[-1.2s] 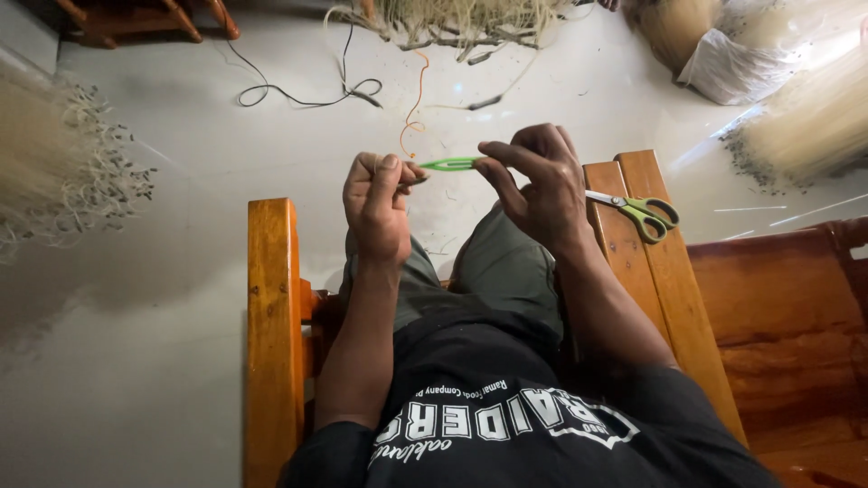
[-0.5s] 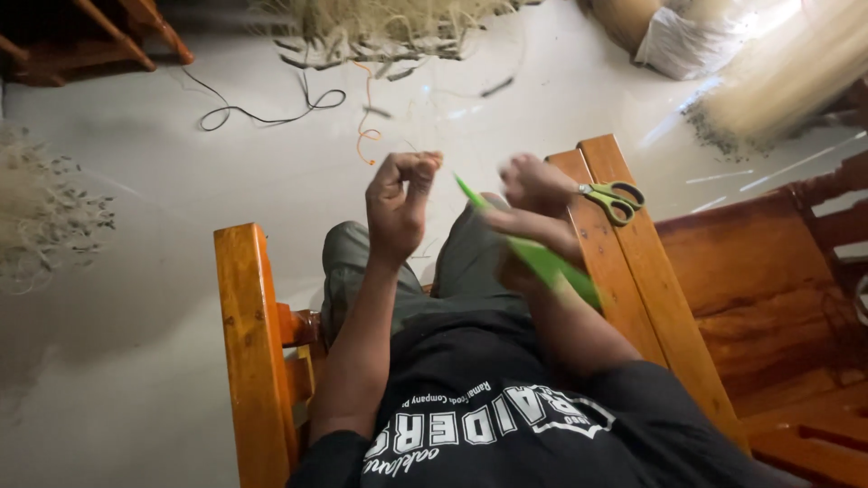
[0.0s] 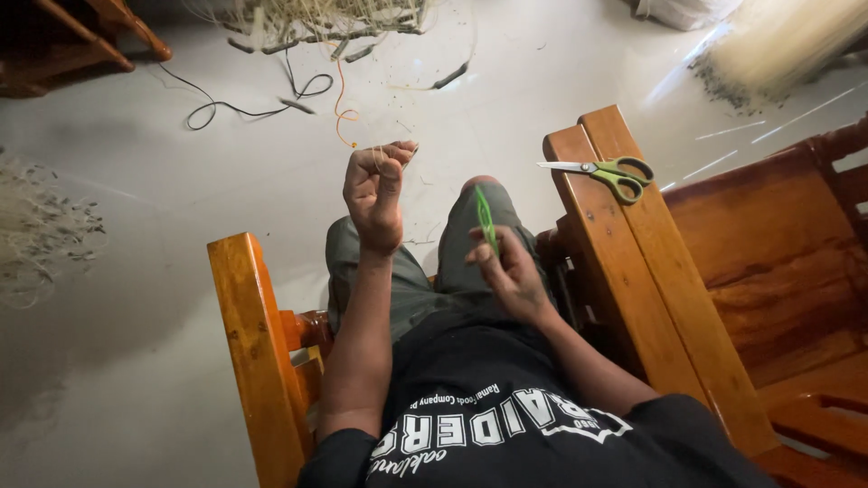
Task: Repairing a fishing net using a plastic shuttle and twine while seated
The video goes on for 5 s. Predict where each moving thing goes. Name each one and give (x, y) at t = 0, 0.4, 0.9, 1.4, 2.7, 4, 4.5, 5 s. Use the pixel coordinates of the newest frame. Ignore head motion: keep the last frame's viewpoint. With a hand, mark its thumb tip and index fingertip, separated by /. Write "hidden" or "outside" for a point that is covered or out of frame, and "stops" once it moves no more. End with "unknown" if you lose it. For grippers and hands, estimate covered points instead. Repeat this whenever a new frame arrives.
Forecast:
green plastic netting shuttle: (487, 225) (514, 280) (655, 169) (609, 175) (511, 157) (518, 164) (580, 160) (746, 192)
green-handled scissors: (604, 172) (604, 172) (604, 172) (600, 170) (495, 161) (501, 159) (587, 143) (732, 166)
fishing net with weighted line: (407, 145) (400, 139) (524, 155) (517, 153) (408, 182) (421, 190) (470, 182) (416, 122)
left hand: (393, 161)/(396, 168) (429, 147)/(412, 173) (545, 171)/(528, 189) (528, 171)/(521, 185) (427, 195)/(415, 200) (440, 202)/(428, 205) (453, 175)/(446, 172) (337, 69)/(363, 57)
right hand: (481, 249)/(474, 233) (498, 273)/(489, 272) (646, 188)/(652, 182) (617, 198)/(619, 193) (515, 157)/(502, 129) (509, 158)/(503, 134) (502, 174)/(527, 143) (614, 193)/(662, 156)

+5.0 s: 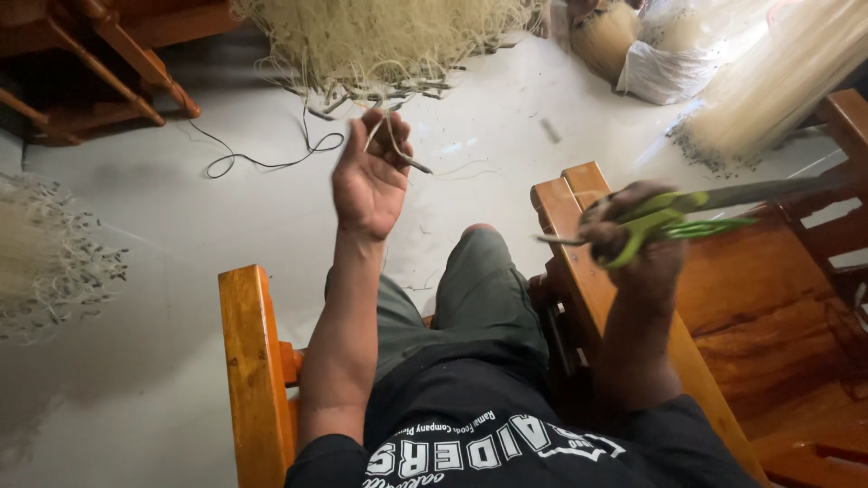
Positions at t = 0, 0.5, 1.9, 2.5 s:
green plastic netting shuttle: (698, 228) (822, 172) (471, 198) (466, 167)
green-handled scissors: (685, 206) (799, 164) (474, 185) (457, 159)
fishing net with weighted line: (418, 165) (458, 143) (383, 221) (379, 226)
left hand: (355, 122)/(376, 114) (317, 121)/(321, 116) (368, 214)/(363, 220) (359, 247)/(363, 250)
right hand: (589, 229)/(627, 198) (734, 139)/(775, 146) (430, 218)/(440, 197) (402, 199)/(427, 178)

